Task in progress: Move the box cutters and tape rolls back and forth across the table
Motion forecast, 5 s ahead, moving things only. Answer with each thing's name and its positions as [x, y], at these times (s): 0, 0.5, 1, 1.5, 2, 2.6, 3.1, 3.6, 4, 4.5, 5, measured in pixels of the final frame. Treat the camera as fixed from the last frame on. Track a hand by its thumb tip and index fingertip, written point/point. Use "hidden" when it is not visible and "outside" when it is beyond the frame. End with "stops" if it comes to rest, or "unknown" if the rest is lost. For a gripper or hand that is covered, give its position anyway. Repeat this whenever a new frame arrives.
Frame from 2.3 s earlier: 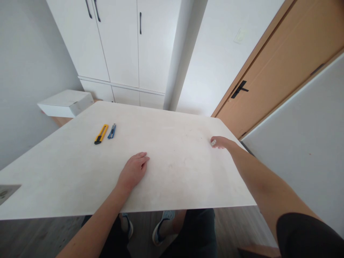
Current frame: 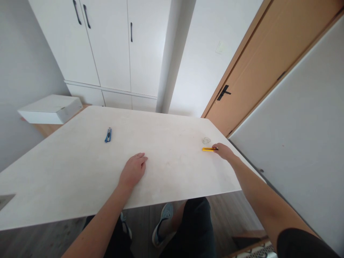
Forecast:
blue box cutter: [109, 135] [109, 135] [107, 135] [154, 143] [214, 157] [219, 157] stops
right hand: [215, 150]/[212, 149] [193, 142]/[192, 142] [106, 134]/[113, 134] [159, 145]/[158, 144] [218, 158]/[216, 157] [172, 163]/[173, 154] stops

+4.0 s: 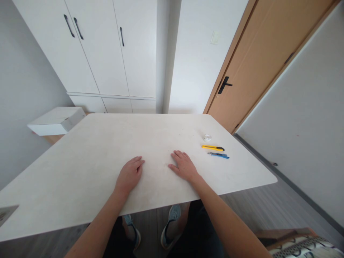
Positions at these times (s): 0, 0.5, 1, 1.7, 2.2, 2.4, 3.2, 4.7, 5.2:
yellow box cutter: [213, 148] [213, 148] [213, 148] [213, 148] [213, 148] [209, 148] [208, 133] [79, 141] [95, 132]
blue box cutter: [219, 155] [219, 155] [219, 155] [219, 155] [215, 154] [214, 148] [210, 133] [78, 139] [94, 132]
clear tape rolls: [207, 138] [207, 138] [207, 138] [207, 138] [207, 138] [207, 138] [206, 138] [76, 154] [82, 149]
left hand: [141, 164]/[145, 161] [141, 164]/[145, 161] [141, 164]/[145, 161] [141, 164]/[145, 161] [141, 164]/[145, 161] [141, 165]/[145, 162] [140, 164]/[146, 161] [136, 160]/[141, 154] [127, 158]/[138, 159]
right hand: [169, 165]/[170, 155] [169, 165]/[170, 155] [169, 165]/[171, 155] [180, 159]/[177, 154] [219, 156]/[215, 154] [218, 150]/[214, 148] [204, 139]/[210, 134] [75, 149]/[87, 143] [93, 138]/[97, 135]

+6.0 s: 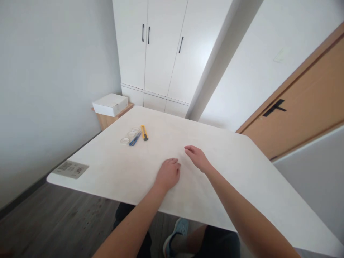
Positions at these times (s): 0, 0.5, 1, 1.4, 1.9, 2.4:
left hand: [178, 168]/[181, 167] [179, 167]/[178, 160] [179, 169]/[177, 160] [179, 170]/[178, 162] stops
right hand: [186, 150]/[183, 148] [218, 185]/[219, 172] [218, 183]/[220, 171] [218, 183]/[220, 171] [219, 182]/[221, 172] [192, 157]/[189, 156]

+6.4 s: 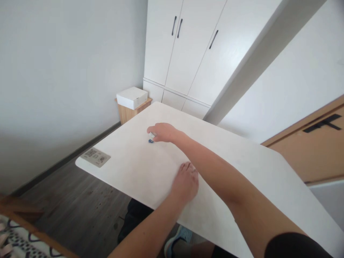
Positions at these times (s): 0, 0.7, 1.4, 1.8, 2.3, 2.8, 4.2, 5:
yellow box cutter: hidden [167, 133] [167, 133] [167, 133] [167, 133] [167, 133] [171, 135] [287, 210]
clear tape rolls: [152, 135] [223, 175] [224, 176] [265, 183] [280, 190] [286, 193] stops
right hand: [156, 139]/[150, 134] [228, 182]/[219, 173] [227, 183]/[220, 175] [269, 190]/[260, 180] [283, 198]/[274, 188] [260, 191]/[257, 186] [178, 139]/[177, 138] [302, 220]/[291, 208]

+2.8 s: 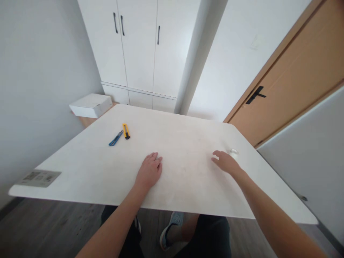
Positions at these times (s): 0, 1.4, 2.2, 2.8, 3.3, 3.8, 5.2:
yellow box cutter: [126, 131] [134, 133] [235, 164] [237, 165] stops
blue box cutter: [116, 139] [116, 139] [116, 139] [116, 139] [117, 138] [236, 172] [246, 172]
right hand: [214, 157]/[213, 154] [142, 135]/[142, 134] [243, 168]/[237, 162] [129, 141]/[133, 144] [123, 141]/[125, 140] [238, 174]/[234, 171] [187, 166]/[189, 157]

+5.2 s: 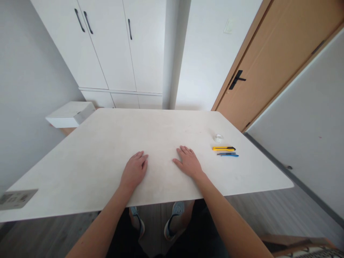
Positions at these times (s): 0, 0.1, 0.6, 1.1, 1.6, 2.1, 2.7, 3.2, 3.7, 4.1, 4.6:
yellow box cutter: [224, 148] [224, 148] [224, 148] [224, 148] [224, 148] [224, 148] [224, 148] [218, 150] [208, 139] [200, 130] [210, 129]
blue box cutter: [228, 154] [228, 154] [228, 154] [228, 154] [228, 154] [228, 154] [224, 154] [223, 149] [210, 137] [201, 128] [210, 127]
right hand: [174, 159]/[177, 149] [174, 159]/[177, 149] [174, 159]/[177, 149] [174, 159]/[177, 149] [174, 159]/[177, 149] [176, 159]/[177, 150] [227, 155]/[221, 152] [225, 151]/[220, 148] unknown

